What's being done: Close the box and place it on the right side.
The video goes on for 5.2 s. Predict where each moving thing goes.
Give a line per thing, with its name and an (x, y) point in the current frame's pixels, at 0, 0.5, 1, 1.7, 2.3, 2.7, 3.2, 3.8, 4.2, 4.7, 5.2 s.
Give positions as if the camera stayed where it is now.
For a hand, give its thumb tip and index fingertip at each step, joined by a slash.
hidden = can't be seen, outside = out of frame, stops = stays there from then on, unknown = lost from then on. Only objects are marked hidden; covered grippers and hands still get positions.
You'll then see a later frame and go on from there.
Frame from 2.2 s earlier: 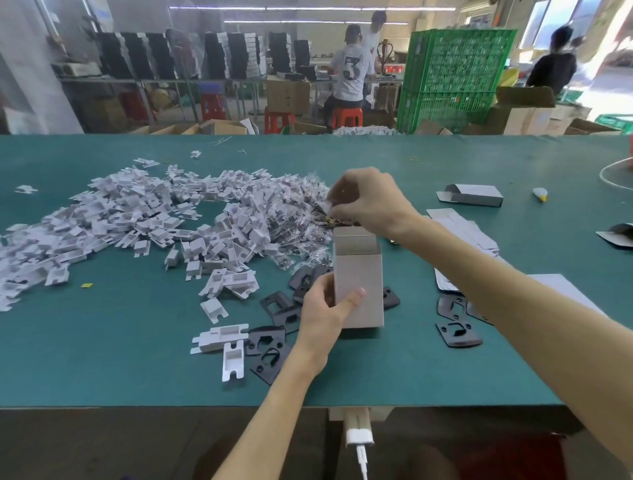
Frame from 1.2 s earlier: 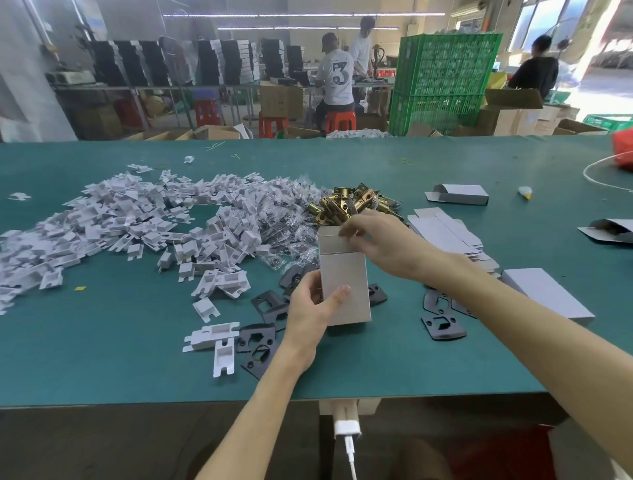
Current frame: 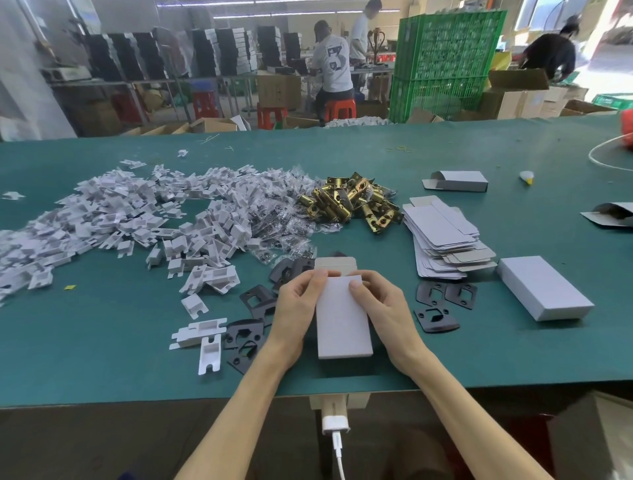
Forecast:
white cardboard box: (342, 315) (349, 320) (335, 306) (354, 288) (355, 286) (356, 289) (353, 291) (352, 292) (352, 290) (353, 289) (344, 288)
left hand: (323, 271)/(337, 277) (331, 275)/(346, 272) (315, 269)/(314, 248) (326, 272)/(324, 269) (320, 260)/(331, 256) (328, 269)/(331, 258) (319, 270)/(335, 267) (318, 271)/(326, 254) (324, 277)/(325, 255) (330, 283)/(323, 252) (317, 282)/(316, 260)
right hand: (351, 281)/(346, 282) (352, 283)/(345, 283) (333, 292)/(339, 273) (362, 273)/(370, 265) (378, 266)/(374, 269) (367, 273)/(372, 268) (362, 276)/(370, 270) (361, 277)/(366, 271) (363, 274)/(369, 273) (363, 272)/(371, 275) (334, 290)/(368, 259)

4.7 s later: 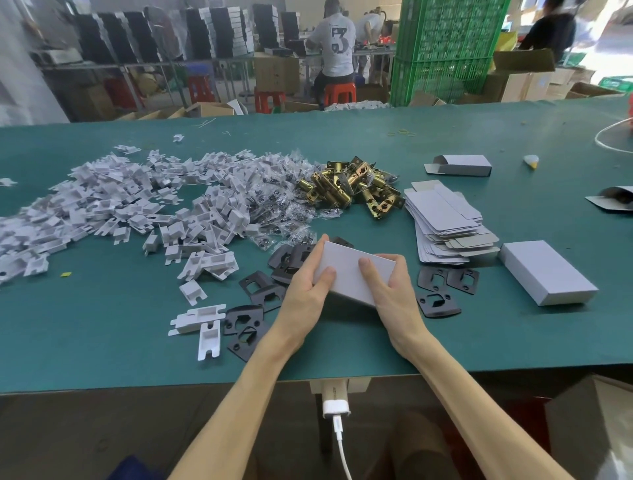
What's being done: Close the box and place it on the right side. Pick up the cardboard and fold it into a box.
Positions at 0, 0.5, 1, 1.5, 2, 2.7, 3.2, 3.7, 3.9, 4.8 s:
white cardboard box: (354, 273) (344, 272) (355, 280) (551, 255) (562, 256) (589, 248) stops
white folding cardboard box: (439, 208) (439, 208) (439, 208) (439, 208) (439, 208) (439, 210) (393, 214) (318, 254) stops
left hand: (330, 269)/(323, 237) (317, 268)/(316, 245) (328, 263)/(334, 247) (329, 269)/(343, 257) (329, 276)/(348, 266) (330, 278)/(348, 274) (330, 270)/(346, 264) (319, 249)/(334, 241) (334, 265)/(336, 240) (342, 269)/(342, 238)
right hand: (363, 257)/(371, 260) (335, 275)/(369, 244) (342, 299)/(358, 241) (523, 252)/(557, 227) (533, 272)/(562, 232) (425, 234)/(442, 219) (426, 217)/(421, 232) (361, 286)/(343, 271) stops

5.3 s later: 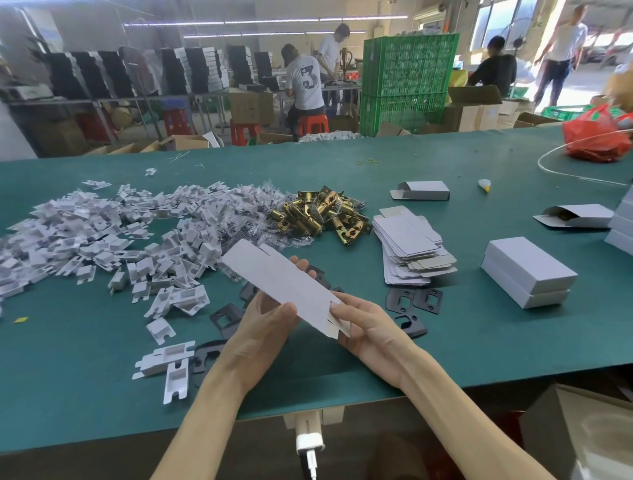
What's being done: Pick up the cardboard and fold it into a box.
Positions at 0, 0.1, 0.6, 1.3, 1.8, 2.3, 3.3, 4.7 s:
white folding cardboard box: (284, 286) (283, 288) (284, 281) (296, 295) (310, 301) (315, 324) (319, 329) (305, 314)
left hand: (303, 300)/(305, 263) (303, 301)/(305, 265) (292, 284)/(290, 274) (279, 287)/(290, 283) (294, 287)/(290, 268) (304, 296)/(302, 284) (307, 303)/(305, 280) (282, 287)/(277, 272)
right hand: (327, 307)/(314, 297) (328, 304)/(314, 297) (314, 316)/(312, 293) (325, 308)/(312, 299) (333, 289)/(322, 268) (328, 299)/(323, 280) (330, 300)/(323, 291) (315, 313)/(307, 294)

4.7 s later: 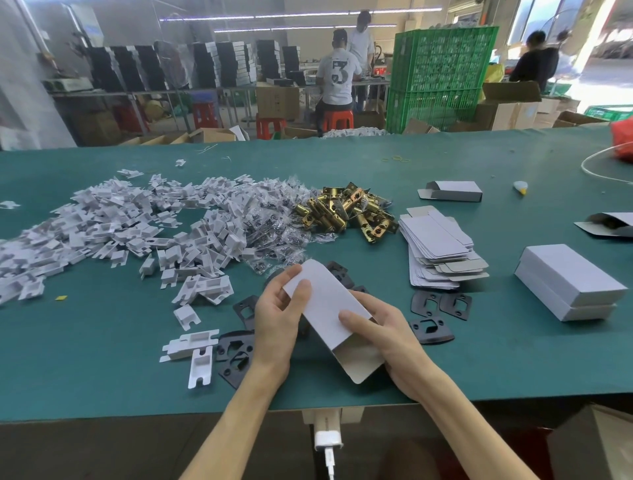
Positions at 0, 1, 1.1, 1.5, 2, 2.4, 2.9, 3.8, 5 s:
white folding cardboard box: (328, 311) (332, 310) (332, 310) (333, 300) (337, 289) (337, 287) (337, 286) (341, 286) (340, 290)
left hand: (306, 283)/(302, 267) (316, 281)/(309, 265) (315, 279)/(310, 269) (308, 278)/(301, 262) (310, 292)/(297, 265) (314, 290)/(300, 266) (312, 294)/(296, 269) (316, 293)/(304, 264) (292, 271)/(300, 273)
right hand: (339, 311)/(331, 291) (334, 319)/(338, 278) (335, 316)/(337, 279) (353, 301)/(361, 289) (368, 295)/(366, 286) (377, 288)/(369, 280) (379, 287)/(371, 281) (382, 286)/(376, 281) (378, 289)/(384, 283)

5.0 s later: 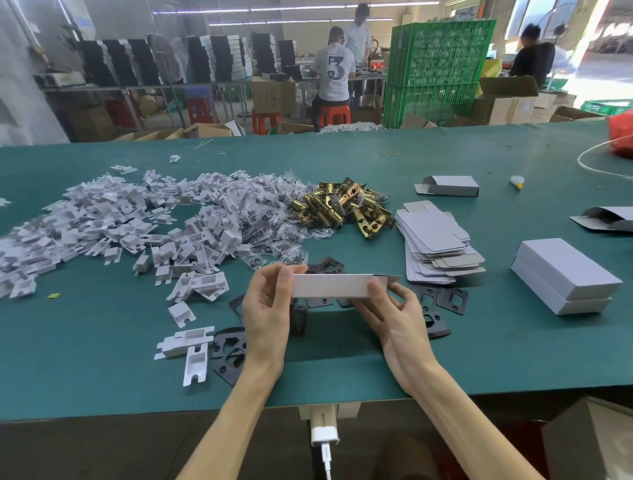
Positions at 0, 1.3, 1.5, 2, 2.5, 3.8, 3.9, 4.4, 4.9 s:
white folding cardboard box: (336, 286) (334, 295) (341, 292) (340, 290) (341, 290) (337, 288) (333, 284) (341, 305) (358, 275)
left hand: (288, 267)/(296, 269) (277, 271)/(288, 261) (290, 275)/(305, 269) (285, 271)/(299, 261) (286, 272)/(293, 255) (301, 277)/(292, 254) (295, 275)/(298, 258) (301, 274)/(334, 287) (342, 292)/(345, 289)
right hand: (374, 284)/(380, 279) (355, 295)/(347, 286) (359, 292)/(351, 282) (360, 292)/(350, 281) (361, 292)/(350, 281) (349, 293)/(338, 283) (340, 297)/(333, 285) (325, 329)/(332, 282) (348, 295)/(347, 278)

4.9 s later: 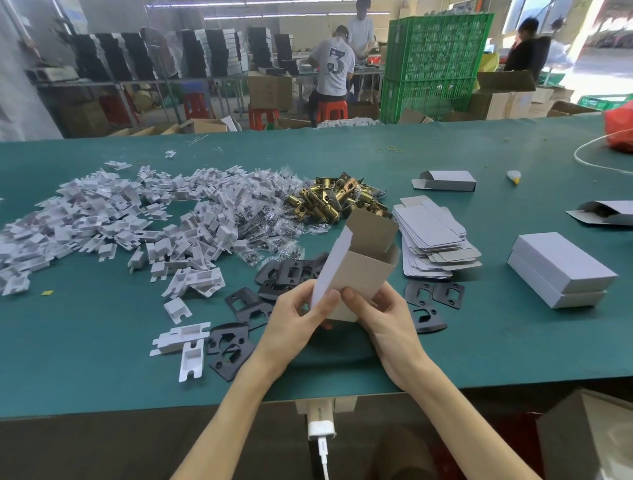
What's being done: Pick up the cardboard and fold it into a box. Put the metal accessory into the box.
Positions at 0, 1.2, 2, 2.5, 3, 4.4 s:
white folding cardboard box: (354, 269) (277, 233) (284, 242) (286, 243) (287, 243) (327, 277)
brass door latch: hidden hidden hidden hidden (336, 204) (312, 225)
left hand: (339, 287)/(342, 283) (281, 245)/(277, 246) (284, 248)/(272, 253) (286, 247)/(274, 252) (289, 247)/(275, 252) (337, 289)/(315, 280)
right hand: (344, 289)/(344, 273) (331, 302)/(329, 291) (322, 221)/(333, 207) (319, 224)/(331, 208) (316, 228)/(325, 220) (299, 251)/(321, 239)

